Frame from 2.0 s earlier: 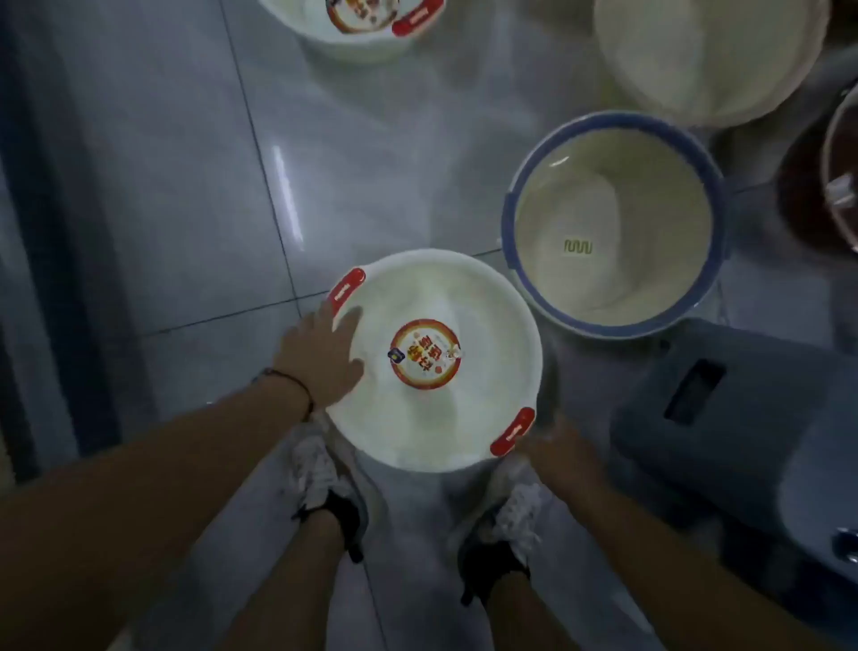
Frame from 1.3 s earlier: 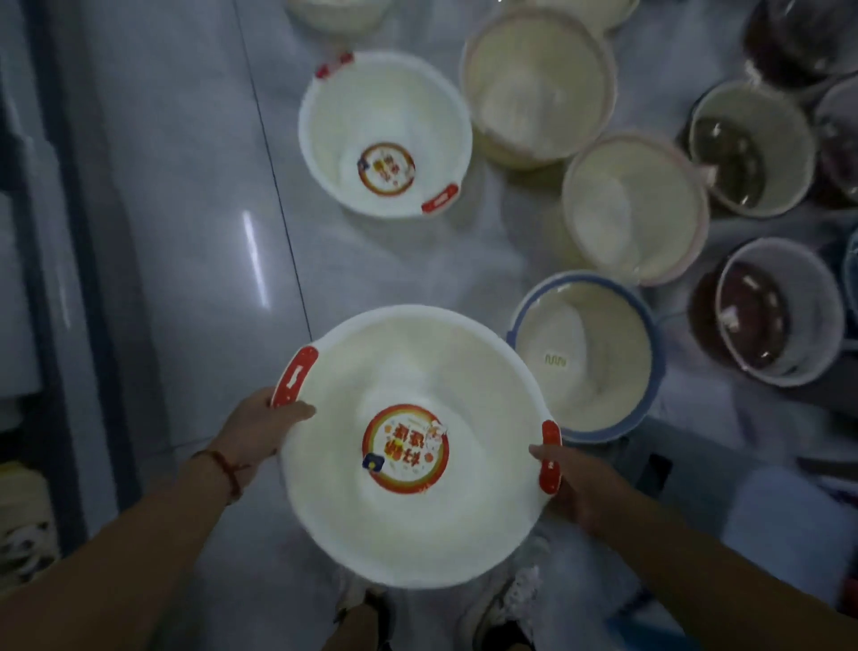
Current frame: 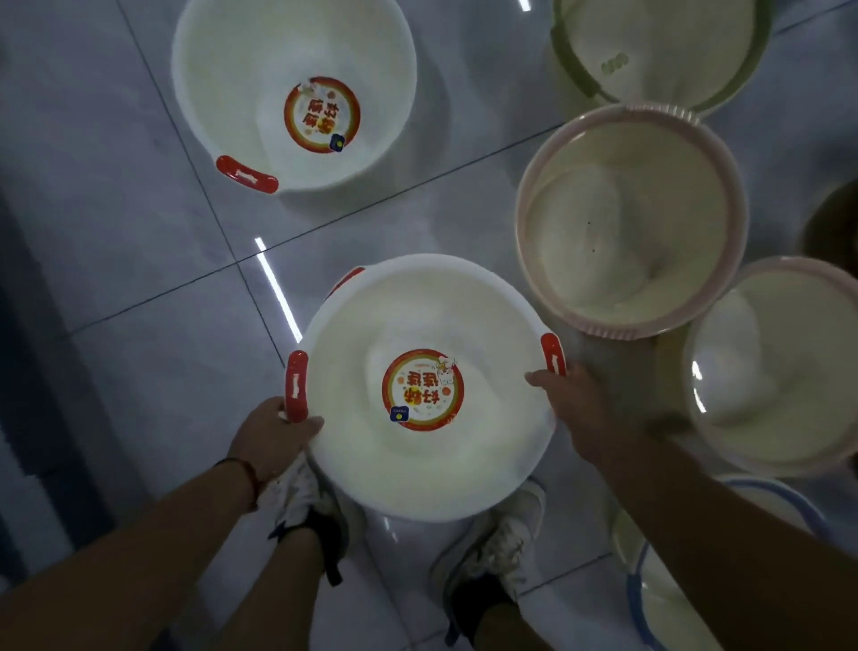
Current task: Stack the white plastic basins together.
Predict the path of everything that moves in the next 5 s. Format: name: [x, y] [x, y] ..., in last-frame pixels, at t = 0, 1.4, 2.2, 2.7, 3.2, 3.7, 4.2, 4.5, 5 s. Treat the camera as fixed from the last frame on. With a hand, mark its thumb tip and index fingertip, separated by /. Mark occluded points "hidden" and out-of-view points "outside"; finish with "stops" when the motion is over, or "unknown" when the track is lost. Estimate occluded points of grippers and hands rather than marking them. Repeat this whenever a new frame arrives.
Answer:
white basin with red handles: [426, 387] [431, 421] [431, 421] [431, 421] [431, 421] hidden hidden hidden hidden
white basin with red handles: [295, 81] [317, 94] [448, 237] [438, 397] [439, 386] stops
left hand: [319, 419]/[309, 418] [218, 126]/[158, 73] [278, 195]/[261, 188] [313, 400]/[302, 390] [376, 348]/[348, 266] unknown
right hand: [523, 377]/[533, 369] [344, 109]/[378, 126] [588, 324]/[589, 310] [521, 491]/[540, 460] [557, 367]/[578, 347] unknown

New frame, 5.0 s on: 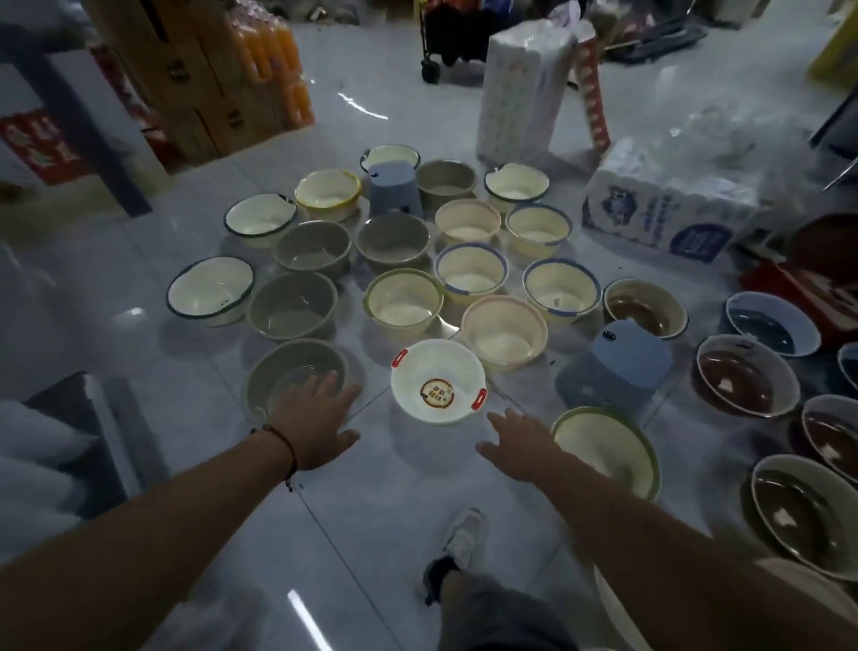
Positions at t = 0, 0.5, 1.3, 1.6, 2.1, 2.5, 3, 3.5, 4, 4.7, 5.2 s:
white basin with red handles: [438, 381] [438, 381] [438, 380] [440, 389] [443, 370] [489, 306] [527, 445] outside outside outside outside
left hand: [361, 429]/[357, 379] [399, 323]/[395, 301] [409, 357]/[408, 349] [404, 368]/[396, 363] [411, 337]/[402, 339] [456, 254]/[454, 248] [560, 322]/[549, 319] outside outside outside outside
right hand: [473, 440]/[489, 412] [473, 339]/[490, 328] [455, 377]/[466, 376] [460, 396]/[486, 392] [491, 365]/[498, 370] [529, 318]/[540, 323] [495, 578]/[510, 582] outside outside outside outside

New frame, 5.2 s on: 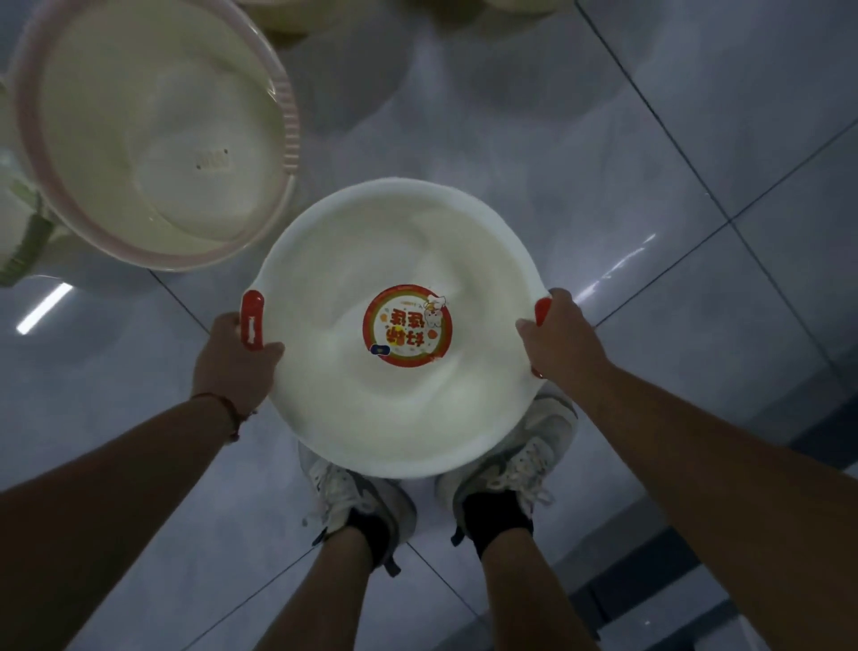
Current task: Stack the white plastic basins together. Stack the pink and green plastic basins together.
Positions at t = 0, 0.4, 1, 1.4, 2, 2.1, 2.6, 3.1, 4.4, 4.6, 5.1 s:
white basin with red handles: [399, 326] [404, 324] [392, 268] stops
left hand: [282, 345]/[259, 329] [303, 338]/[273, 312] unknown

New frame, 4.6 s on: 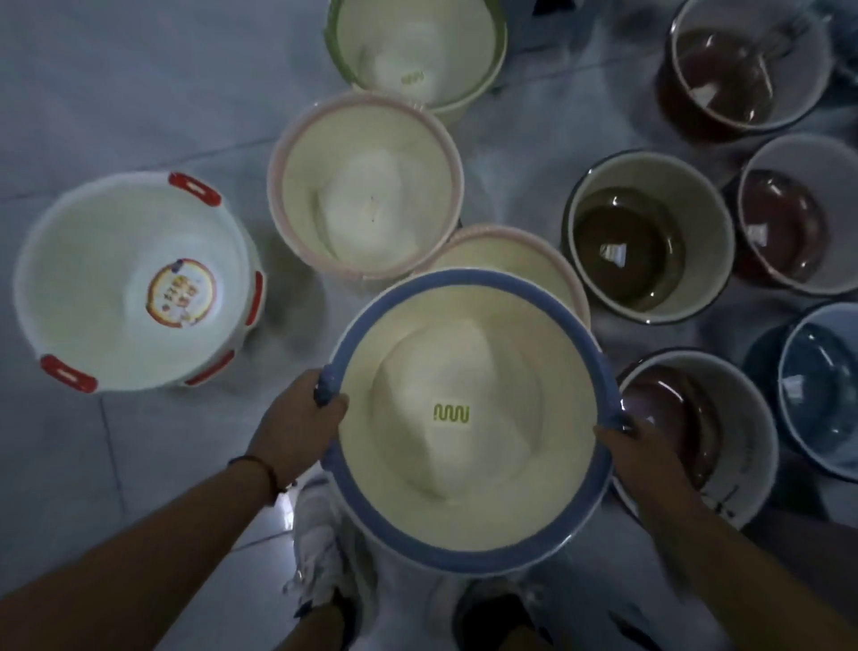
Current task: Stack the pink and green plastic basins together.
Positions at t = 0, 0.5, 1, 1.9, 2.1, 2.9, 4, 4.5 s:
cream basin with blue rim: [469, 420] [508, 327] [480, 344] [479, 344] [479, 344] [479, 344] [479, 344] hidden
cream basin with pink rim: [366, 185] [366, 185] [366, 185] [366, 185] [366, 185] [351, 191] [464, 325] [460, 334]
left hand: [341, 396]/[337, 392] [417, 337]/[409, 331] [434, 377]/[395, 335] [368, 343]/[354, 312] [356, 305]/[346, 273] [344, 255]/[347, 263] [406, 392]/[394, 404] [440, 316]/[421, 254]
right hand: [599, 431]/[597, 428] [594, 322]/[600, 321] [570, 326]/[565, 306] [475, 300]/[473, 251] [457, 254]/[452, 215] [411, 212]/[440, 175] [585, 340]/[586, 327] [534, 310]/[531, 248]

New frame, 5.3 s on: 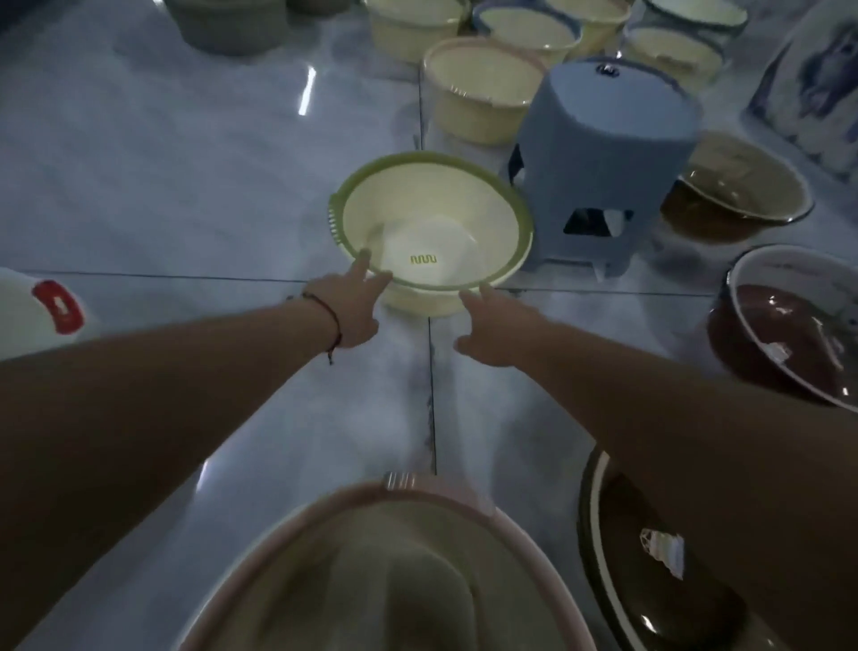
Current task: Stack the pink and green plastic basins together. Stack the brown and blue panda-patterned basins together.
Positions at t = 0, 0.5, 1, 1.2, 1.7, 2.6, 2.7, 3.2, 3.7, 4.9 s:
cream basin with green rim: [430, 226] [410, 281] [406, 325] [443, 346] outside [316, 623] [308, 538] [330, 381] stops
left hand: [374, 318]/[388, 265] [393, 352]/[377, 352] [284, 345]/[280, 354] [249, 387]/[244, 410] outside outside [157, 565]/[155, 564] [298, 546]/[288, 419] unknown
right hand: [452, 338]/[464, 286] [467, 341]/[490, 304] [514, 387]/[521, 383] [632, 447]/[644, 442] outside [493, 646]/[502, 623] [476, 563]/[483, 533] outside/[569, 538] unknown

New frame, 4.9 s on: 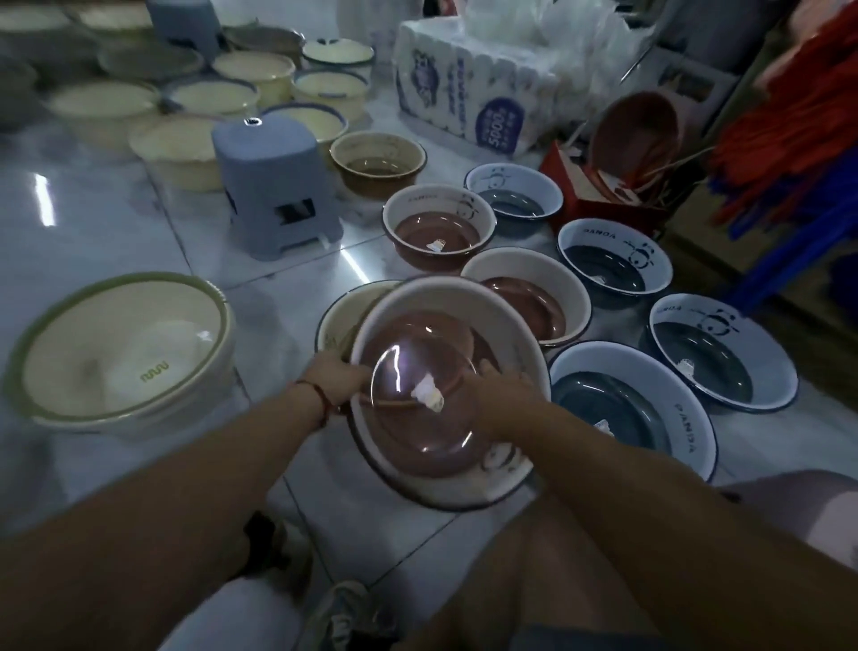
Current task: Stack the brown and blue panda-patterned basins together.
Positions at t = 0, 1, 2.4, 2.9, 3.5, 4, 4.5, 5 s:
brown panda basin: [449, 392] [411, 308] [397, 365] stops
blue panda basin: [630, 409] [630, 409] [630, 409] [630, 409] [630, 409] [627, 412] [622, 393] [405, 336]
left hand: [377, 375]/[369, 378] [337, 314]/[332, 325] [496, 350]/[496, 304] [605, 442]/[606, 398] [556, 428]/[566, 398] [521, 415]/[533, 394] [543, 361]/[540, 346] [318, 321]/[309, 308]
right hand: [457, 417]/[459, 371] [464, 352]/[473, 340] [587, 394]/[602, 361] [637, 473]/[664, 430] [609, 490]/[621, 456] [625, 442]/[615, 458] [629, 445]/[634, 446] [468, 375]/[463, 372]

